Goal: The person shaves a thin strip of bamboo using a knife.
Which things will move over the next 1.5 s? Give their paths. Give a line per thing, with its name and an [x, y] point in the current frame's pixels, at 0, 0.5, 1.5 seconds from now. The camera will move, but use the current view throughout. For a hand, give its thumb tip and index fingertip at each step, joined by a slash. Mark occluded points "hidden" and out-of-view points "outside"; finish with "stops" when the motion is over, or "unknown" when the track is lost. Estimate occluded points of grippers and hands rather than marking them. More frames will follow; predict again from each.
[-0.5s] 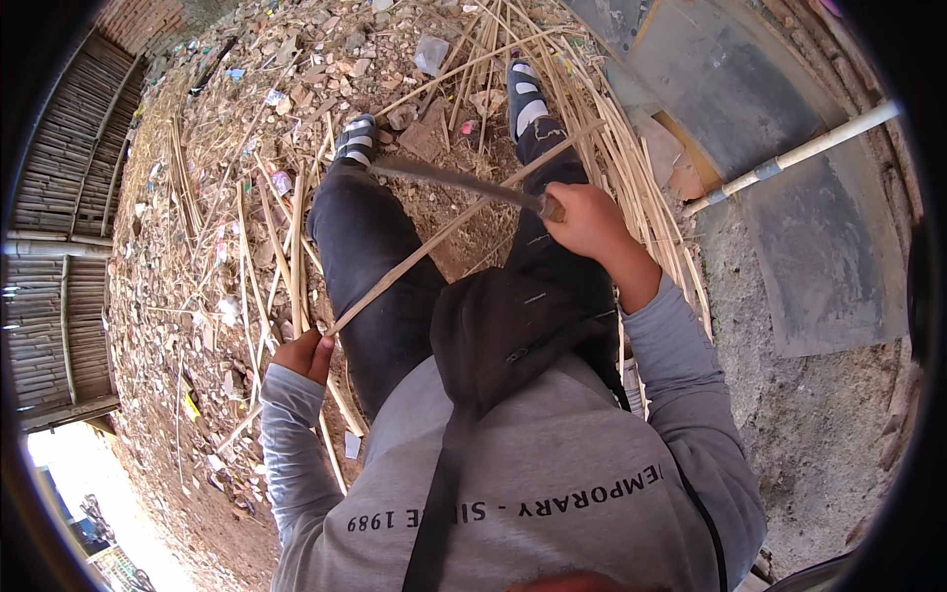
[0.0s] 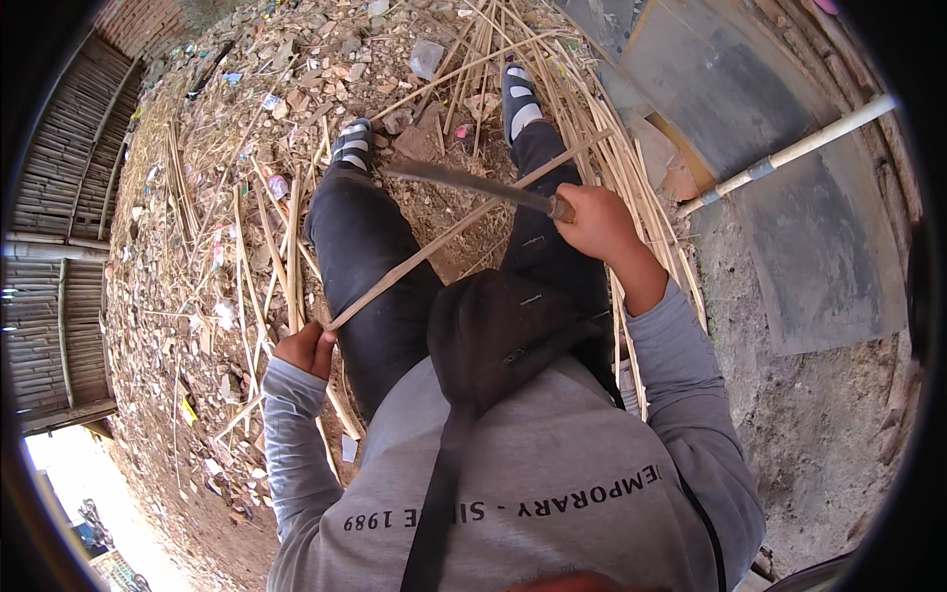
long knife with wooden handle: [482, 186] [489, 184] [633, 201]
thin bamboo strip: [465, 223] [462, 219] [468, 183]
left hand: [332, 330]/[316, 345] [327, 334]/[316, 347] [351, 326]/[345, 341]
right hand: [559, 210]/[570, 201] [569, 207]/[580, 198] [611, 202]/[623, 198]

